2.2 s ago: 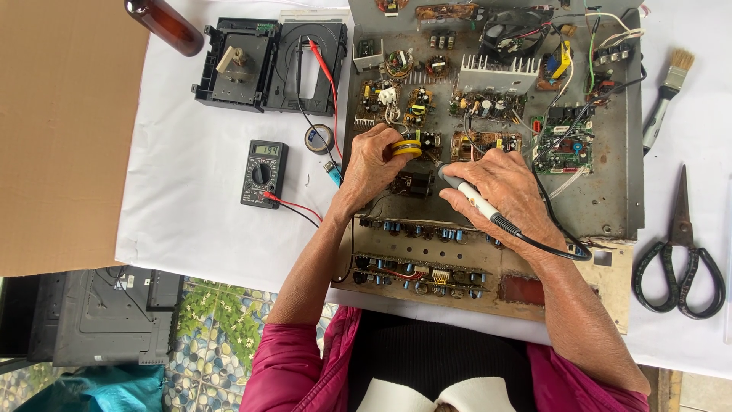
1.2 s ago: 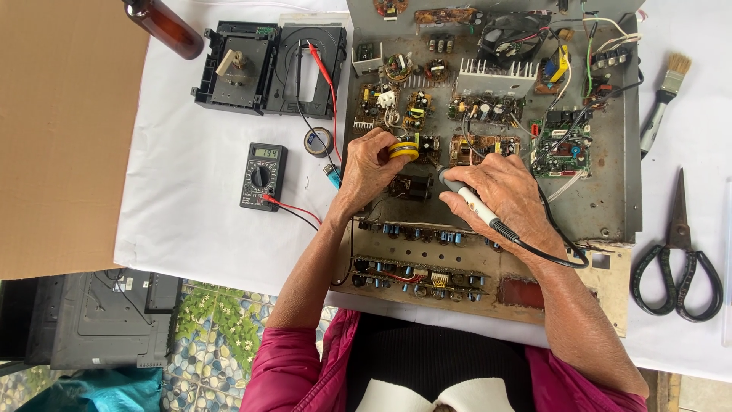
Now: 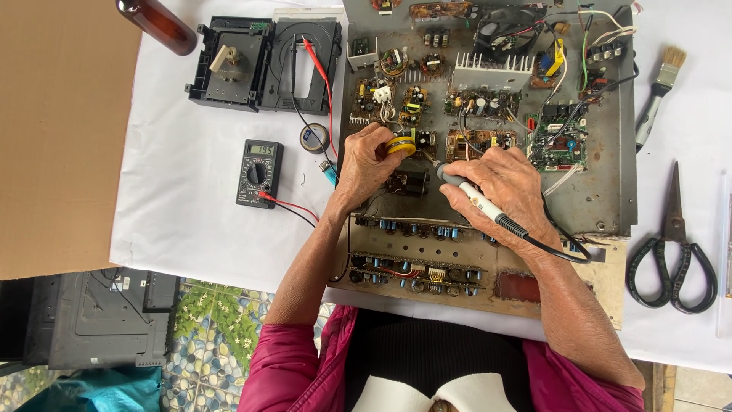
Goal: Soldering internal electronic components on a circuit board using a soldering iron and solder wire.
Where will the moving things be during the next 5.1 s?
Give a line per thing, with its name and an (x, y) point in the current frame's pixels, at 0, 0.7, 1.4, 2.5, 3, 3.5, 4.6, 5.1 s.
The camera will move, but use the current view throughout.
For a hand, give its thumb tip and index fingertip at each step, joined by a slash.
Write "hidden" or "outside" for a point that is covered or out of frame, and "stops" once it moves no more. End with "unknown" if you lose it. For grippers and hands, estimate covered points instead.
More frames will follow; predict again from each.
yellow spool of solder wire: (400, 147) (403, 149) (402, 165) stops
left hand: (405, 150)/(396, 147) (408, 154)/(401, 151) (408, 172)/(405, 162) stops

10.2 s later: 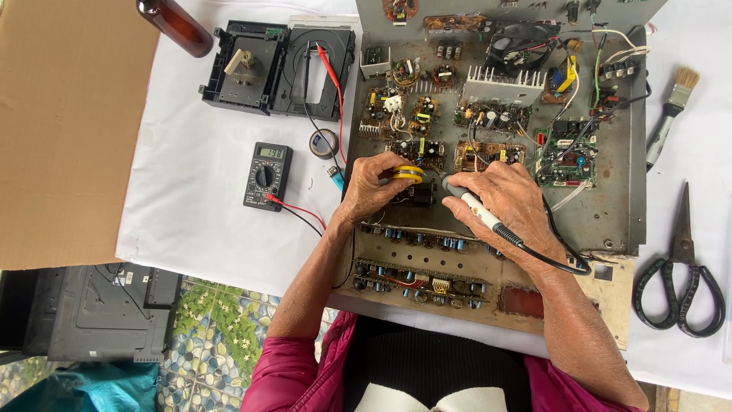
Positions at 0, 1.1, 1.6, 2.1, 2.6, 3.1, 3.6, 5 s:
white and grey soldering iron: (478, 207) (482, 207) (473, 208) (470, 207) (478, 207) (478, 208) (483, 209) (467, 217)
yellow spool of solder wire: (408, 174) (380, 155) (396, 160) (394, 156) (390, 161) (395, 178) (399, 150) (401, 151)
left hand: (414, 178)/(413, 169) (389, 161)/(386, 150) (406, 167)/(404, 157) (401, 162)/(402, 152) (399, 167)/(398, 159) (407, 185)/(405, 174) (408, 152)/(410, 146) (410, 152)/(408, 152)
right hand: (444, 197)/(449, 179) (447, 197)/(450, 173) (442, 203)/(443, 182) (441, 202)/(442, 182) (446, 202)/(448, 176) (444, 203)/(446, 175) (452, 199)/(454, 173) (442, 209)/(442, 193)

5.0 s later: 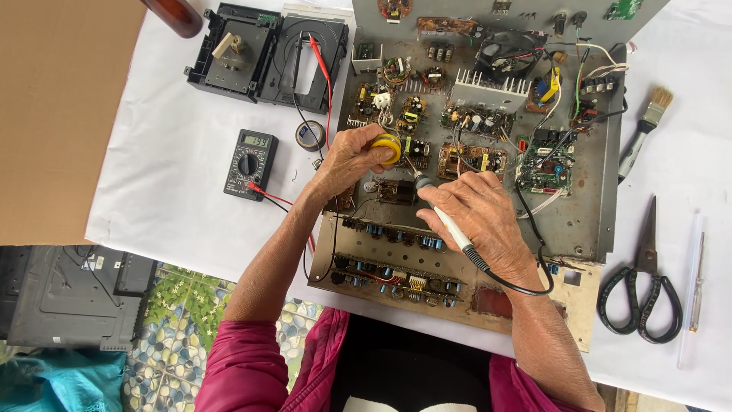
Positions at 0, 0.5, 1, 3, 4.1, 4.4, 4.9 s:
yellow spool of solder wire: (385, 149) (390, 152) (387, 150) hidden hidden hidden (429, 219)
right hand: (421, 208)/(423, 192) (416, 212)/(419, 192) (416, 212)/(417, 192) (422, 202)/(427, 184) (426, 199)/(433, 183) (422, 200)/(431, 184) (431, 195)/(439, 182)

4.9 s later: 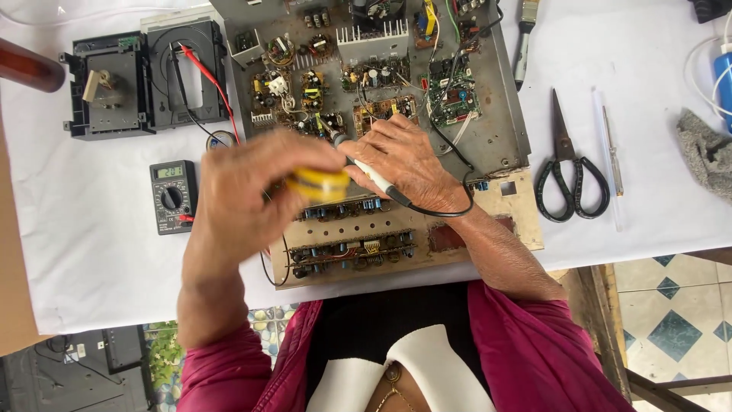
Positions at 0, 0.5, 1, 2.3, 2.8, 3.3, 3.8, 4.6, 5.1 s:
white and grey soldering iron: (369, 172) (429, 145) (407, 150) (400, 154) (403, 153) (392, 159) (388, 156) (442, 151) (486, 148)
yellow spool of solder wire: (317, 183) (326, 133) (333, 138) (272, 145) (280, 127) (290, 122) (300, 136) (314, 138) (356, 128)
left hand: (322, 171)/(335, 162) (335, 138)/(340, 128) (342, 138)/(350, 128) (287, 151)/(299, 147) (290, 130)/(291, 131) (296, 120)/(292, 115) (295, 131)/(297, 132) (303, 141)/(324, 131) (343, 128)/(354, 120)
right hand: (345, 159)/(345, 144) (396, 112)/(382, 114) (365, 128)/(363, 119) (368, 124)/(368, 126) (369, 127)/(367, 129) (360, 131)/(364, 139) (362, 126)/(364, 131) (413, 126)/(404, 119) (464, 126)/(450, 122)

